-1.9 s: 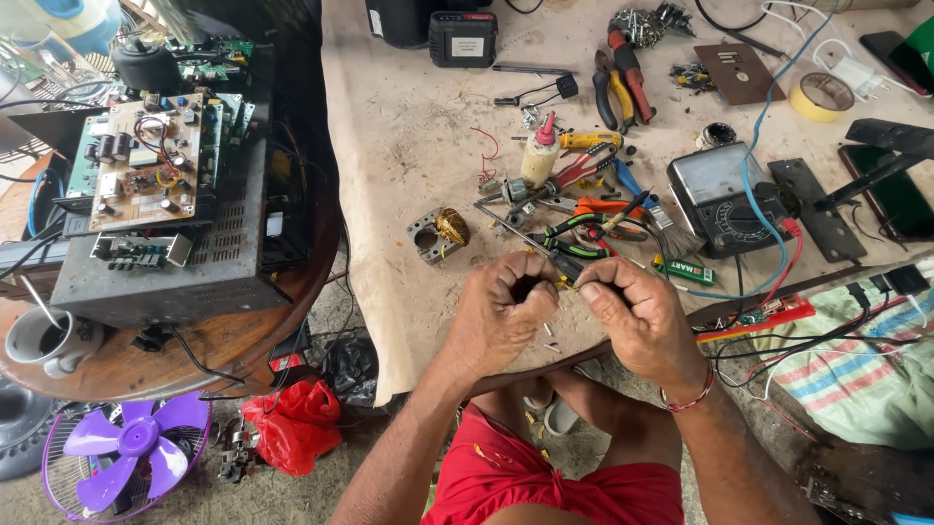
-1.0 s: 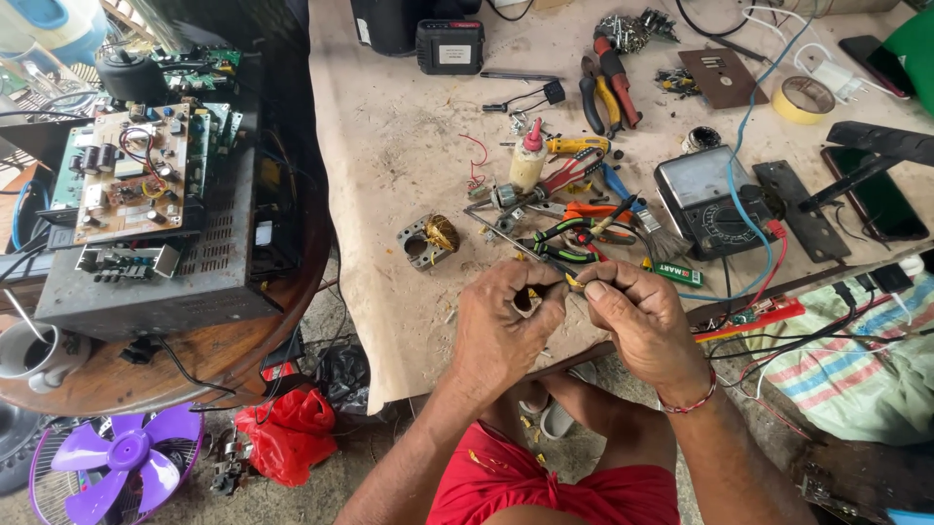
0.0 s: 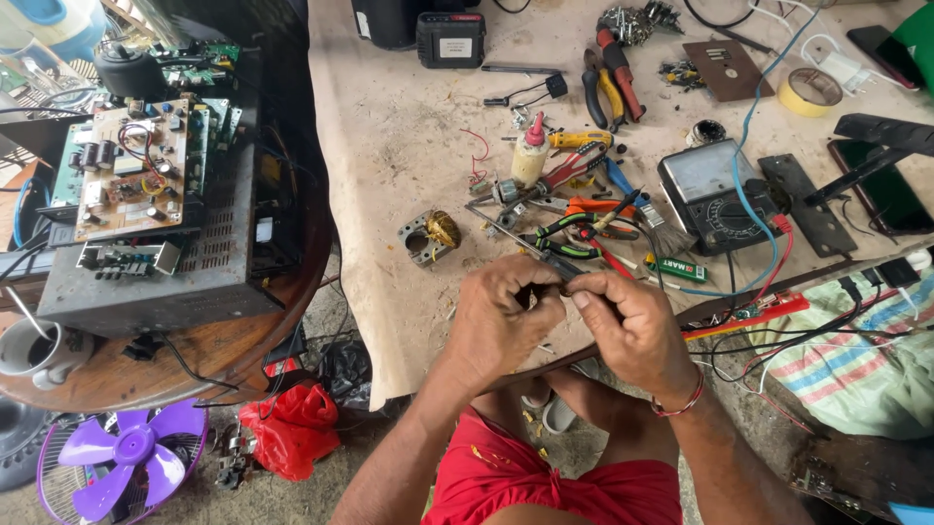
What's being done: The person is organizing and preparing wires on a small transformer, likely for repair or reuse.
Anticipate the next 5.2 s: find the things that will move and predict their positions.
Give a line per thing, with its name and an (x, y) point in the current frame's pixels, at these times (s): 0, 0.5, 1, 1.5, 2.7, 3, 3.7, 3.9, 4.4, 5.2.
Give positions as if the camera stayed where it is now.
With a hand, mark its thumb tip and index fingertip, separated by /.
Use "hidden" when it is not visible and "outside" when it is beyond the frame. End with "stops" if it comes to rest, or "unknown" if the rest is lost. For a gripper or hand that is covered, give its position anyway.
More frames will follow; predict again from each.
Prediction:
small copper wire coil with yellow tape: (555, 292) (537, 286) (553, 291) (564, 293) (585, 286) (582, 264) (562, 283) (564, 281) (547, 274) (566, 284)
left hand: (558, 291)/(564, 288) (530, 276)/(534, 276) (564, 290)/(566, 277) (550, 289)/(564, 281) (586, 307)/(586, 275) (586, 285)/(597, 268) (569, 264)/(567, 254) (560, 265)/(563, 260) (540, 258)/(546, 258) (557, 273)/(553, 273)
right hand: (581, 294)/(568, 291) (596, 294)/(582, 292) (589, 285)/(575, 287) (585, 292)/(574, 288) (604, 239)/(603, 235) (574, 253)/(571, 251) (574, 298)/(570, 289) (577, 283)/(570, 282) (600, 268)/(603, 258) (593, 275)/(585, 286)

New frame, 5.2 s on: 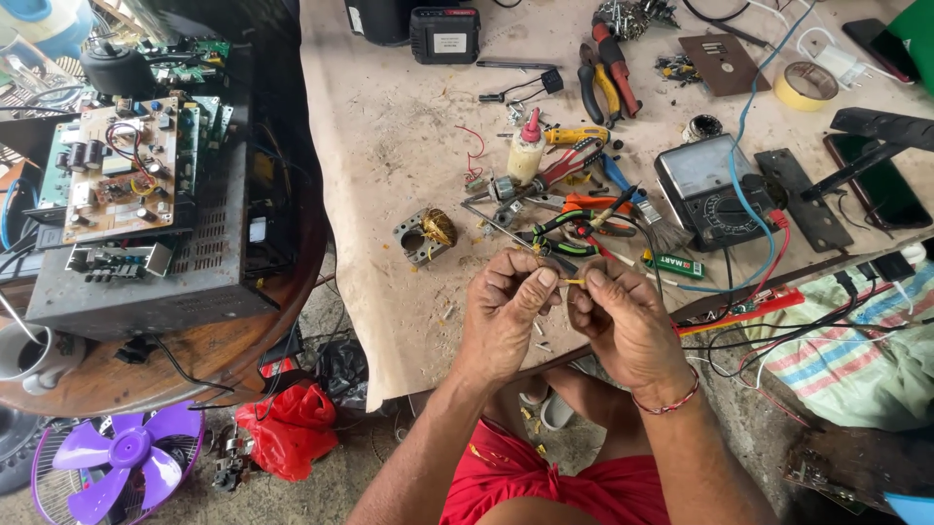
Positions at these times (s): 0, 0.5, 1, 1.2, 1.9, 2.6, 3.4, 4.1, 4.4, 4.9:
small copper wire coil with yellow tape: (563, 281) (552, 276) (562, 282) (564, 291) (564, 295) (570, 300) (563, 299) (564, 305) (567, 299) (566, 295)
left hand: (554, 270)/(550, 270) (547, 263)/(540, 271) (564, 274)/(562, 284) (566, 278)/(566, 287) (557, 285)/(559, 292) (573, 283)/(570, 291) (555, 287)/(555, 288) (563, 305)/(562, 303) (560, 292)/(561, 297) (555, 290)/(553, 299)
right hand: (590, 271)/(582, 282) (589, 287)/(586, 277) (573, 282)/(567, 273) (573, 289)/(567, 289) (576, 297)/(574, 298) (568, 292)/(565, 292) (580, 297)/(581, 284) (583, 301)/(575, 291) (591, 296)/(584, 280) (603, 294)/(597, 271)

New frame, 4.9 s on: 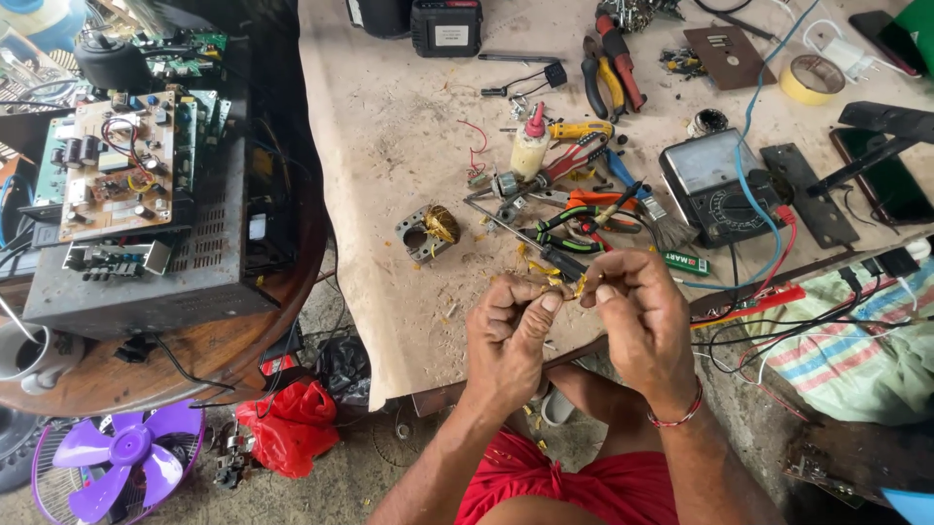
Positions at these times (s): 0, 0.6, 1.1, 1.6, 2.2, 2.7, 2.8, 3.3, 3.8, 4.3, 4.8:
small copper wire coil with yellow tape: (569, 292) (532, 292) (535, 253) (461, 122) (406, 98) stops
thin wire bundle with yellow tape: (543, 268) (543, 268) (543, 268) (543, 268) (531, 260) (520, 252) (518, 251) (507, 233) (503, 238) (514, 247) (503, 256)
left hand: (558, 287)/(556, 296) (549, 315)/(547, 322) (538, 239)/(539, 243) (437, 268)/(423, 222) (440, 270)/(405, 212) (419, 271)/(385, 212) (415, 269)/(389, 215) (526, 268)/(497, 235) (493, 259)/(497, 260) (498, 259)/(507, 242) (501, 263)/(497, 254)
right hand: (606, 291)/(600, 268) (550, 297)/(528, 285) (539, 265)/(533, 242) (480, 131)/(473, 135) (528, 250)/(508, 232) (517, 258)/(508, 253) (513, 248)/(509, 248) (504, 229)/(505, 226) (510, 229)/(511, 233) (522, 243)/(529, 245) (516, 252)/(522, 256)

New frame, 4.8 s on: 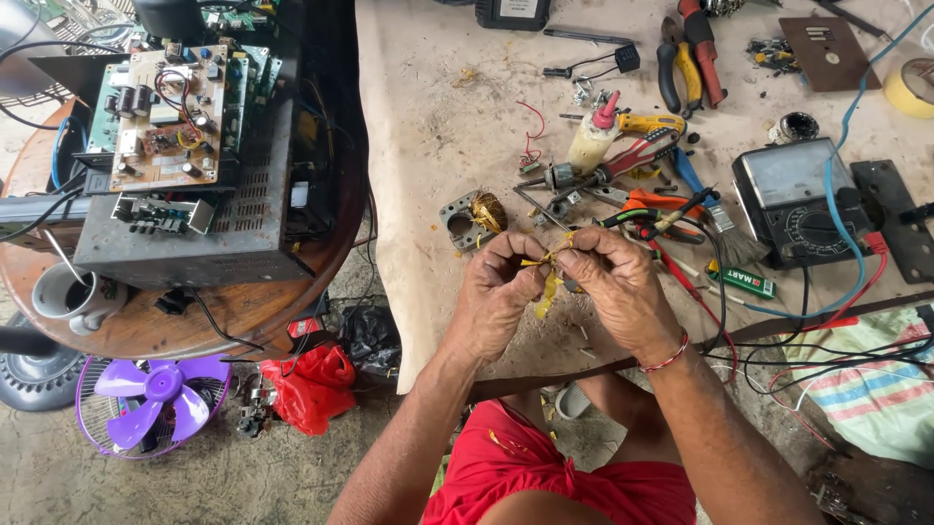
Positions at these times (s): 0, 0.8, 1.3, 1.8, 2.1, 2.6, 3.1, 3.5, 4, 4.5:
thin wire bundle with yellow tape: (550, 257) (556, 248) (592, 242) (582, 253) (576, 250) (572, 262) (598, 260) (592, 257) (588, 263) (590, 267)
left hand: (550, 266)/(545, 255) (540, 265)/(537, 257) (541, 288)/(549, 266) (557, 269)/(558, 272) (542, 267)/(544, 273) (548, 274)/(549, 267) (562, 260)/(572, 252) (564, 253)/(566, 235) (581, 268)/(580, 261) (568, 266)/(572, 270)
right hand: (565, 255)/(572, 260) (578, 238)/(577, 250) (604, 234)/(604, 240) (603, 241)/(599, 245) (624, 233)/(616, 240) (605, 252)/(600, 252) (609, 257)/(605, 255) (610, 259)/(601, 254) (602, 266)/(594, 259) (613, 257)/(608, 254)

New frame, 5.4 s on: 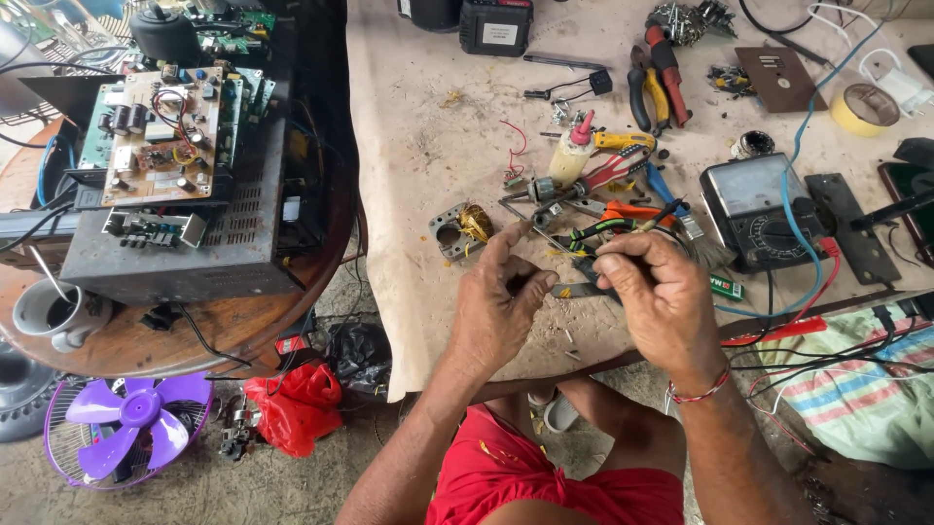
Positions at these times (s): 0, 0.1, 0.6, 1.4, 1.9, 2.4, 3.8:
thin wire bundle with yellow tape: (575, 267) (553, 274) (555, 269) (577, 268) (580, 280) (564, 277) (518, 283)
left hand: (552, 274)/(525, 224) (555, 277)/(531, 225) (564, 281)/(553, 236) (565, 283)/(571, 265) (562, 281)/(561, 273) (508, 258)/(509, 252) (545, 278)/(543, 269)
right hand: (607, 259)/(597, 256) (583, 263)/(575, 258) (580, 276)/(563, 271) (600, 275)/(596, 276) (584, 277)/(597, 297) (624, 274)/(615, 277) (598, 198)/(588, 184)

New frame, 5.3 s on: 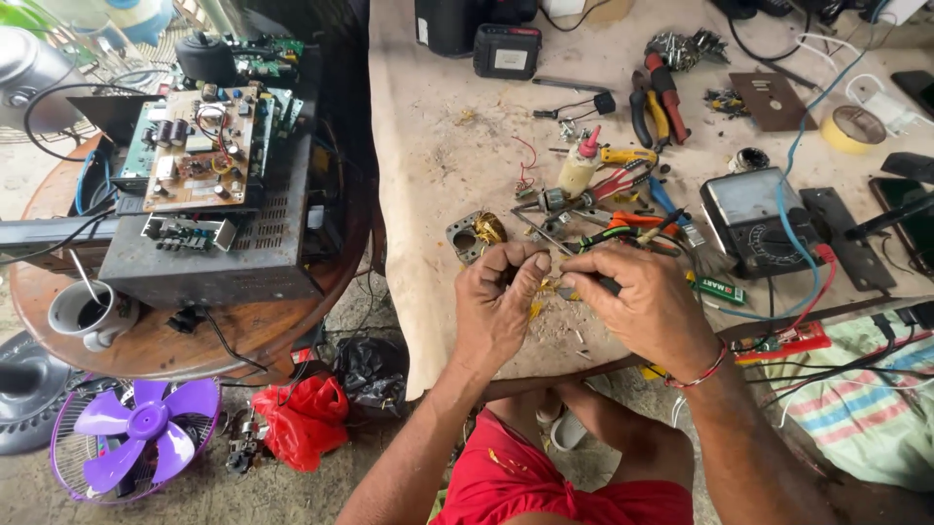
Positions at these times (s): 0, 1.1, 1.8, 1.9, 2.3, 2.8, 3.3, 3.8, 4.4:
thin wire bundle with yellow tape: (555, 271) (603, 281) (606, 286) (606, 286) (602, 283) (577, 282) (581, 297) (533, 306) hidden
left hand: (547, 254)/(548, 254) (592, 282)/(588, 282) (622, 287)/(613, 281) (618, 287)/(605, 286) (594, 279)/(592, 282) (523, 289)/(528, 287) (569, 303)/(565, 302) (538, 294)/(541, 295) (520, 298)/(515, 301)
right hand: (571, 273)/(559, 262) (619, 271)/(607, 286) (618, 275)/(613, 293) (615, 275)/(613, 294) (621, 276)/(611, 294) (631, 266)/(622, 281) (598, 297)/(591, 314) (657, 292)/(647, 306) (497, 114)/(499, 114)

